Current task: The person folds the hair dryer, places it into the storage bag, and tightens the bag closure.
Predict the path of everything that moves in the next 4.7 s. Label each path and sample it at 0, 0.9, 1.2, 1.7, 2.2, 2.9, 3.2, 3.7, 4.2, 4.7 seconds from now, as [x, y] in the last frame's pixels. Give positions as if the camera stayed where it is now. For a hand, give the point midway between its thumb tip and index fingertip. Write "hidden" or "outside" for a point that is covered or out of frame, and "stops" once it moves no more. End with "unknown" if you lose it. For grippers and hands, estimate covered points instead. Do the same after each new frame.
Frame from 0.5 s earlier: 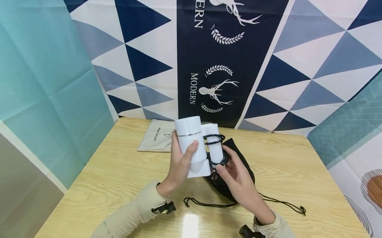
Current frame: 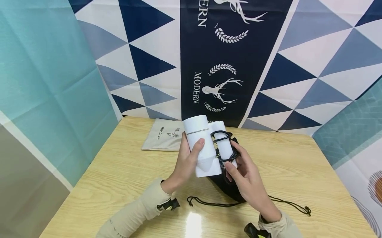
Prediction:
white folding hair dryer with black cord: [209, 145] [218, 147] [221, 148] [225, 145] [228, 142] [231, 140] [232, 140] [232, 141] [230, 141] [228, 143]
left hand: [207, 134] [210, 142] [208, 145] [207, 143] [206, 140] [203, 134] [201, 133] [200, 135] [200, 137] [197, 128]
right hand: [235, 152] [247, 151] [254, 150] [259, 148] [264, 145] [268, 145] [268, 145] [267, 145] [265, 145] [262, 146]

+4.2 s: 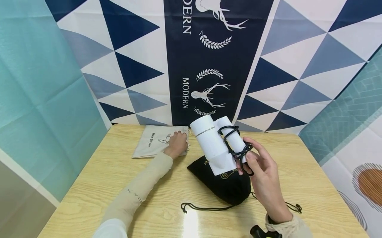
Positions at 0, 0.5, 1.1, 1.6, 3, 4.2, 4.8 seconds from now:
white folding hair dryer with black cord: [218, 144] [216, 145] [215, 146] [214, 146] [213, 148] [203, 159] [198, 161]
light grey drawstring storage bag: [161, 141] [160, 141] [163, 145] [163, 146] [176, 152] [175, 156] [175, 155]
left hand: [191, 141] [188, 132] [188, 136] [184, 135] [188, 132] [187, 143] [189, 144]
right hand: [252, 146] [249, 147] [247, 147] [246, 147] [244, 151] [229, 161] [222, 163]

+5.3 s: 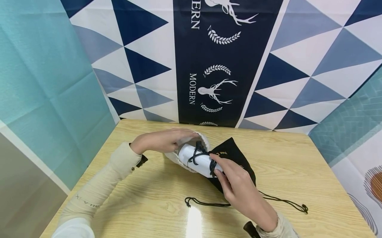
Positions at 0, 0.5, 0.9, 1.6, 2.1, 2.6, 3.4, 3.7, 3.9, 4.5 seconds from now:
light grey drawstring storage bag: [183, 151] [186, 149] [189, 148] [189, 151] [194, 143] [187, 153] [191, 154] stops
left hand: [194, 141] [193, 144] [195, 144] [198, 147] [197, 146] [196, 146] [197, 147] stops
right hand: [220, 163] [216, 159] [210, 158] [205, 161] [201, 157] [196, 163] [210, 167] [219, 167] [219, 173] [216, 175]

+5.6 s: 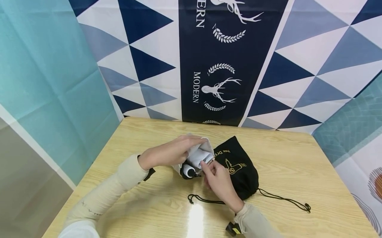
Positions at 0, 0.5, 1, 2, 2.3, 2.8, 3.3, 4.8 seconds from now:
white folding hair dryer with black cord: [196, 160] [199, 162] [200, 163] [197, 160] [196, 159] [197, 157] [196, 160] [187, 180]
light grey drawstring storage bag: [193, 154] [196, 154] [198, 154] [198, 150] [198, 151] [196, 154] [194, 158] [187, 164]
left hand: [203, 145] [205, 149] [204, 151] [207, 157] [204, 155] [201, 147] [202, 148] [194, 172]
right hand: [208, 170] [199, 180] [197, 179] [196, 164] [197, 163] [201, 171] [196, 182] [208, 181]

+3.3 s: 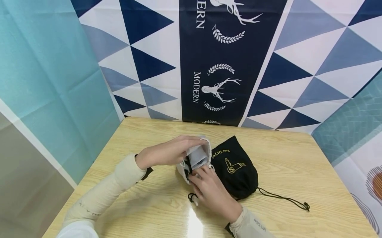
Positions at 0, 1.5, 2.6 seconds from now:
white folding hair dryer with black cord: [196, 159] [187, 179] hidden
light grey drawstring storage bag: [194, 157] [187, 163] hidden
left hand: [202, 147] [194, 171] unknown
right hand: [196, 180] [208, 180] unknown

